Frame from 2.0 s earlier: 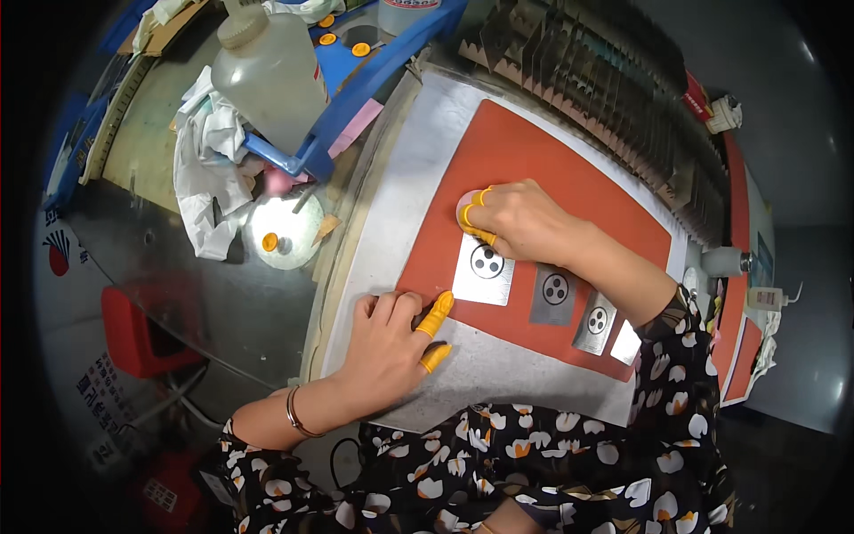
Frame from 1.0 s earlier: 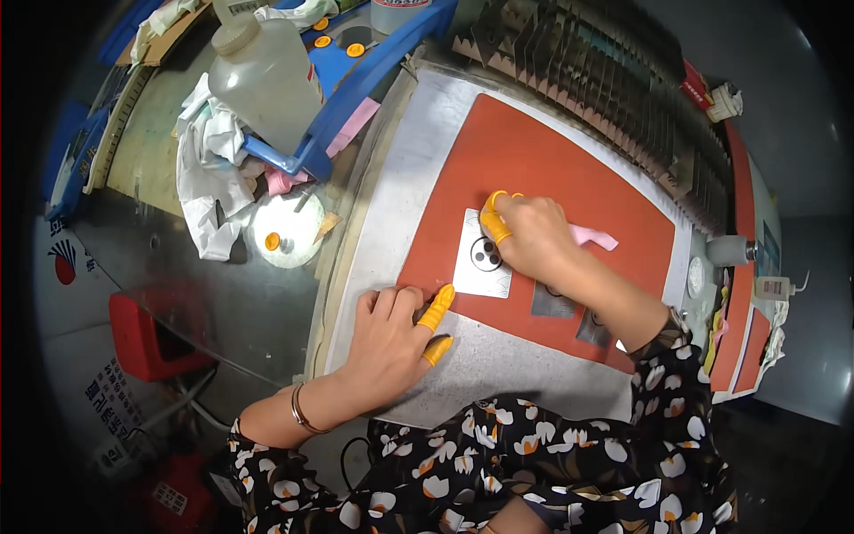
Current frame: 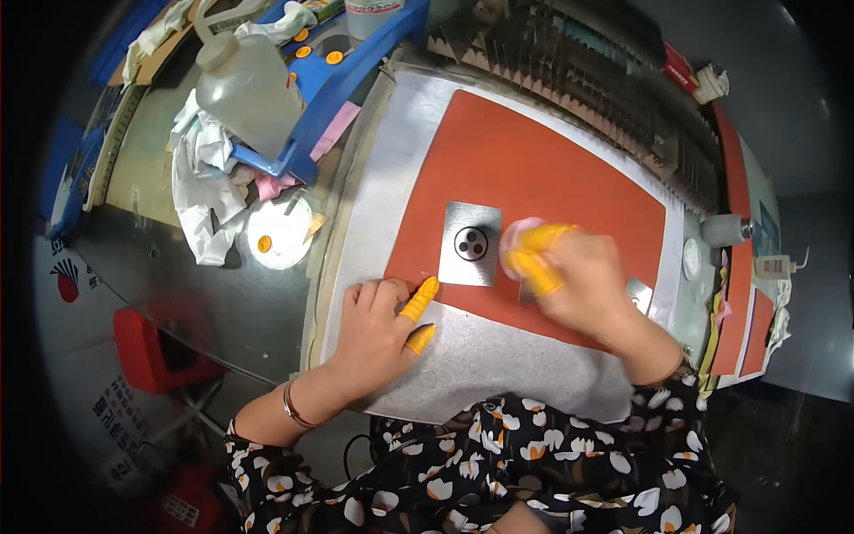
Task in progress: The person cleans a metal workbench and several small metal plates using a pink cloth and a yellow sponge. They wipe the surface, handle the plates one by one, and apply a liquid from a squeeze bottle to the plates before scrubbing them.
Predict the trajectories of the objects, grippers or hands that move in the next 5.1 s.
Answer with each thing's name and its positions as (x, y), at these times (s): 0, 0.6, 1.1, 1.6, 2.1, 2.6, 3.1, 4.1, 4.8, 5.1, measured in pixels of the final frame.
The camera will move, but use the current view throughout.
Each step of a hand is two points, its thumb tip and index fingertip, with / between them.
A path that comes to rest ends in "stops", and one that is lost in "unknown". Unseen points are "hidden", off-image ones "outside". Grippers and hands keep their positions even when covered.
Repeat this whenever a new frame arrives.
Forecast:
pink cloth: (518, 240) (757, 227) (755, 228) (716, 300) (599, 236) (487, 196) (457, 195) (540, 249) (473, 246) (502, 274)
left hand: (423, 332)/(430, 286) (397, 307)/(393, 267) (387, 309)/(380, 267) (392, 306)/(395, 269) (424, 320)/(418, 274) (437, 341)/(435, 291) (439, 337)/(437, 288) (433, 337)/(429, 289) (422, 330)/(424, 288) (420, 329)/(423, 287)
right hand: (530, 261)/(534, 252) (755, 232)/(756, 230) (750, 239)/(752, 234) (692, 261)/(694, 259) (602, 245)/(601, 232) (492, 213)/(482, 205) (475, 213)/(471, 207) (461, 277)/(463, 267) (494, 262)/(494, 255) (503, 265)/(503, 257)

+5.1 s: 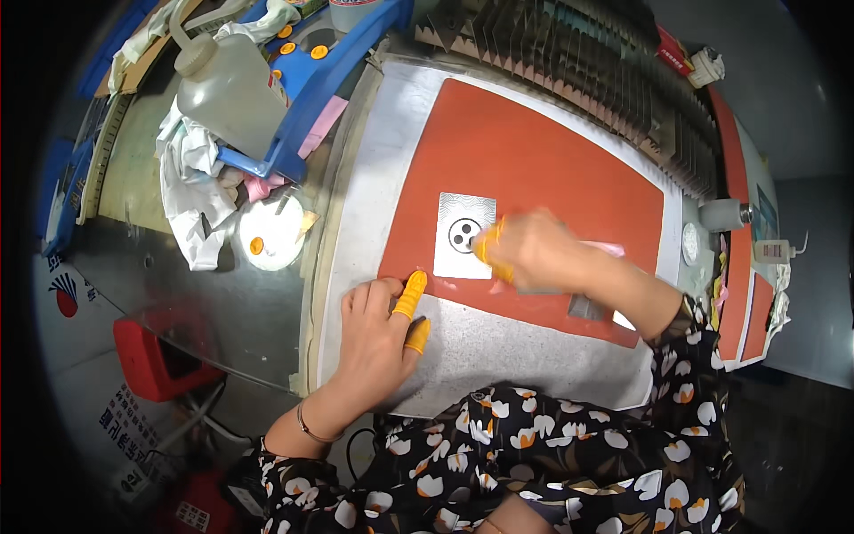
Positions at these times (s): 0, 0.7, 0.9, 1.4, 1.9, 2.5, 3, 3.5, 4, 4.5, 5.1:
pink cloth: (496, 267) (560, 381) (546, 366) (552, 354) (551, 354) (654, 343) (646, 346) (641, 339) (639, 341) (643, 345) (552, 281)
small metal plate with three-dot circle: (464, 236) (466, 249) (456, 261) (457, 262) (454, 244) (454, 244) (454, 244) (454, 244) (454, 244) (454, 244) (482, 242)
left hand: (415, 327)/(417, 284) (437, 284)/(463, 191) (412, 288)/(456, 199) (449, 319)/(429, 235) (434, 301)/(409, 222) (392, 284)/(370, 242) (360, 281)/(362, 256) (364, 279)/(364, 256) (362, 281)/(363, 256) (389, 284)/(368, 242) (448, 325)/(450, 263)
right hand: (497, 258)/(497, 250) (558, 386)/(560, 379) (542, 372)/(548, 367) (546, 359)/(551, 355) (541, 362)/(547, 357) (673, 313)/(668, 307) (657, 314)/(651, 316) (651, 316)/(646, 313) (646, 319)/(644, 318) (655, 310)/(650, 312) (545, 288)/(556, 276)

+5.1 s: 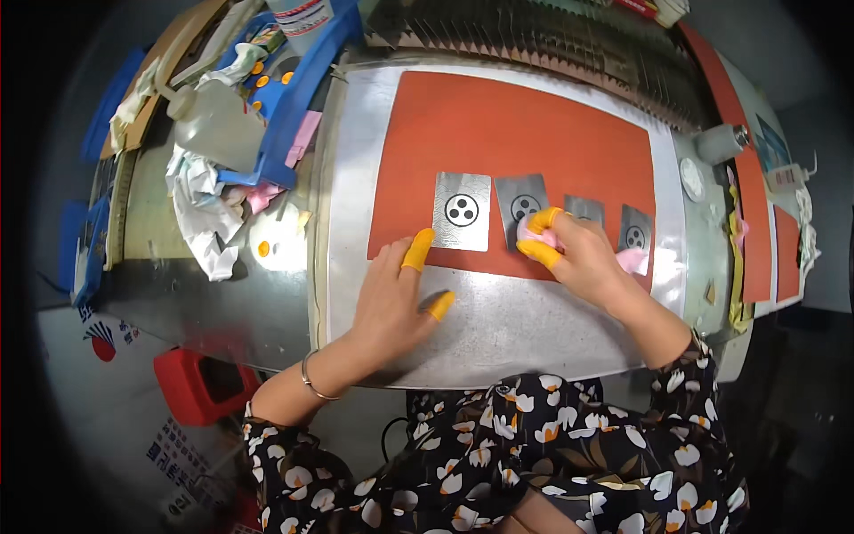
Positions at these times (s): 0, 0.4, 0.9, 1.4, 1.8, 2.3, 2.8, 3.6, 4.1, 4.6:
pink cloth: (536, 235) (492, 185) (489, 226) (453, 186) (561, 296) (614, 285) (550, 215) (710, 318) (706, 235) (730, 273)
small metal plate with three-dot circle: (462, 211) (463, 215) (463, 215) (463, 215) (463, 215) (435, 189) (465, 215) stops
small metal plate with three-dot circle: (524, 210) (524, 210) (521, 202) (525, 208) (528, 212) (518, 226) stops
left hand: (443, 295)/(430, 234) (423, 312)/(426, 259) (426, 308)/(426, 260) (418, 303)/(422, 262) (387, 260)/(389, 221) (490, 261)/(513, 179) (476, 268)/(491, 184) (448, 259)/(458, 178) (548, 257)/(572, 191) (338, 333)/(300, 309)
right hand: (529, 242)/(540, 230) (507, 200)/(508, 196) (504, 223)/(506, 218) (470, 204)/(470, 196) (477, 321)/(477, 315) (608, 294)/(613, 289) (547, 234)/(547, 231) (708, 248)/(713, 248) (705, 239)/(708, 229) (629, 287)/(653, 232)

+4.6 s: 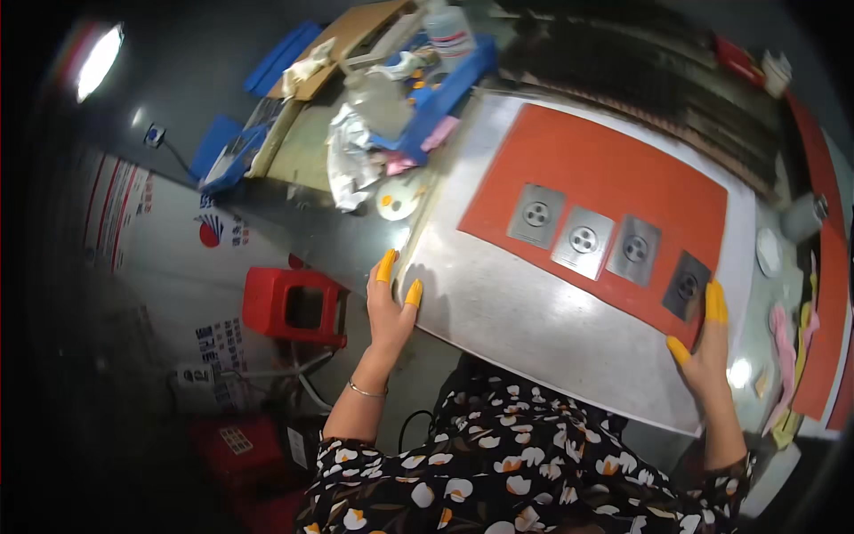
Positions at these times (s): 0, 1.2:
crumpled white cloth: (350, 158) (326, 153)
left hand: (412, 281)/(391, 250) (313, 143)/(311, 128)

